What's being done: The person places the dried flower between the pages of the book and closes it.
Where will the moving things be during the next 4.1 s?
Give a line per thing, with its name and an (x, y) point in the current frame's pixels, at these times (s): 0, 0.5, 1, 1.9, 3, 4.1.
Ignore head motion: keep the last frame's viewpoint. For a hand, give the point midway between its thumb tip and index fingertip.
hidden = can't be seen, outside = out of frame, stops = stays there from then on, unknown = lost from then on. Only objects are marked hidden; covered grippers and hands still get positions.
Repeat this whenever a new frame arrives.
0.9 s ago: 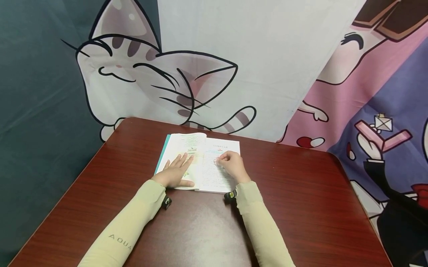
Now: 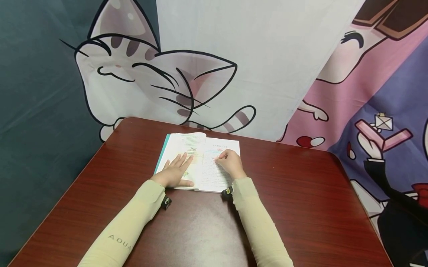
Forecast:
paperback book: (199, 162) (199, 162) (199, 162) (201, 162) (202, 158) (220, 160)
right hand: (217, 161) (219, 160) (215, 166) (196, 177) (195, 174) (234, 147)

